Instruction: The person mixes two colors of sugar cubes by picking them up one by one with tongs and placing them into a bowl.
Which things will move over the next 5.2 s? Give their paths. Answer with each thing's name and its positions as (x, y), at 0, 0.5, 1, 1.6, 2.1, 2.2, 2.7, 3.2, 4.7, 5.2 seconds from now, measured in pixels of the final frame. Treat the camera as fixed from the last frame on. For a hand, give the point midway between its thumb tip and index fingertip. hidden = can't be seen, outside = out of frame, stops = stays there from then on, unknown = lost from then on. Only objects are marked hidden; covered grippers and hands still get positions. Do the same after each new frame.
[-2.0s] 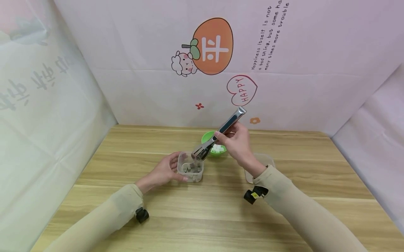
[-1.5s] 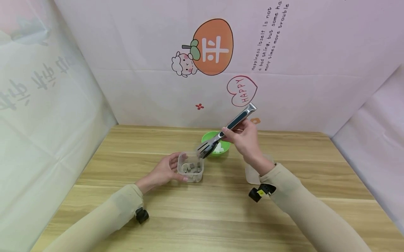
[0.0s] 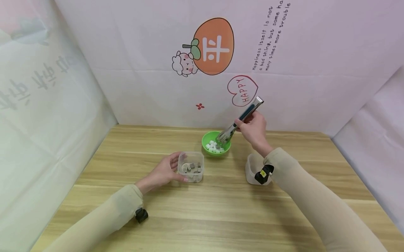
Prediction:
metal tongs with dark grip: (239, 121) (241, 121) (238, 126) (225, 131) (212, 135) (209, 136) (204, 143) (201, 145) (197, 148) (201, 147)
right hand: (243, 118) (244, 119) (240, 123) (227, 129) (214, 133) (211, 135) (205, 140) (201, 145) (198, 148) (202, 146)

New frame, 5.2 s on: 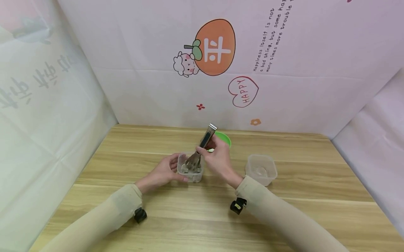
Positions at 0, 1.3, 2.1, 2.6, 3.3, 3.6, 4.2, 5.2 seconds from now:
metal tongs with dark grip: (201, 147) (219, 134) (241, 120) (242, 120) (244, 118) (239, 119) (215, 132) (203, 145)
gray sugar cube: (191, 167) (197, 156) (217, 142) (222, 143) hidden hidden hidden hidden
right hand: (203, 146) (223, 130) (243, 117) (243, 118) (246, 116) (240, 116) (216, 130) (204, 143)

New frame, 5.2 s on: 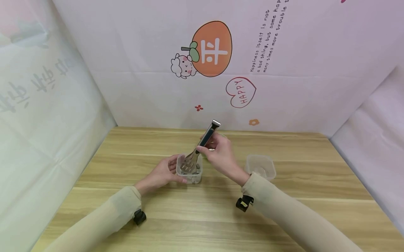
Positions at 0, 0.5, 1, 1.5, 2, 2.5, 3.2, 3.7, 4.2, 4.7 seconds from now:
metal tongs with dark grip: (201, 146) (200, 146) (202, 145) (202, 146) (206, 142) (221, 128) (232, 123) (233, 123) (235, 122) (230, 125)
gray sugar cube: hidden hidden hidden hidden (190, 166) (198, 151) (211, 145) (213, 147) (213, 150) hidden
right hand: (203, 144) (203, 145) (204, 143) (205, 144) (209, 140) (224, 125) (235, 120) (236, 120) (237, 119) (232, 122)

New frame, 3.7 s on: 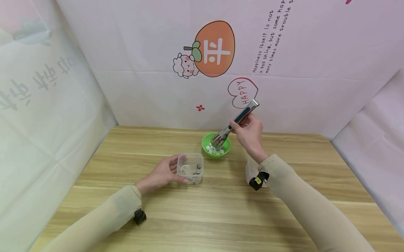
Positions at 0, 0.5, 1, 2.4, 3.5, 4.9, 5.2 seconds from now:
metal tongs with dark grip: (235, 124) (236, 122) (232, 125) (199, 146) stops
right hand: (237, 121) (239, 119) (234, 123) (200, 144) (198, 144) (202, 143) (202, 144)

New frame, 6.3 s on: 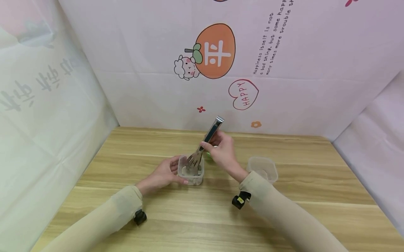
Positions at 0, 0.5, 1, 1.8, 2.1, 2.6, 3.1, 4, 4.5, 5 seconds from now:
metal tongs with dark grip: (205, 143) (213, 137) (226, 127) (237, 121) (235, 122) (235, 123) (227, 125) (200, 147) (197, 151) (199, 150)
gray sugar cube: (191, 168) (193, 162) (201, 152) (216, 145) (216, 148) hidden hidden hidden hidden hidden
right hand: (207, 142) (216, 135) (230, 125) (240, 118) (238, 119) (238, 120) (227, 123) (202, 146) (198, 152) (200, 149)

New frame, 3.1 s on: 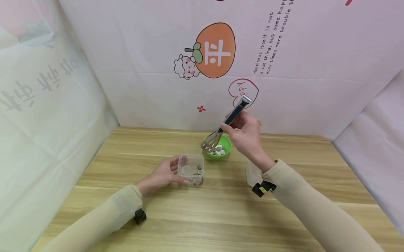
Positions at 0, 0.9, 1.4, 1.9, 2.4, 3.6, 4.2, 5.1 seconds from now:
metal tongs with dark grip: (227, 124) (200, 147) (197, 150) (199, 150) (200, 147) (213, 136) (232, 125) (237, 124)
gray sugar cube: hidden hidden hidden hidden (189, 171) (193, 161) (210, 150) (215, 150)
right hand: (227, 122) (202, 146) (198, 151) (200, 149) (201, 146) (215, 134) (235, 122) (239, 122)

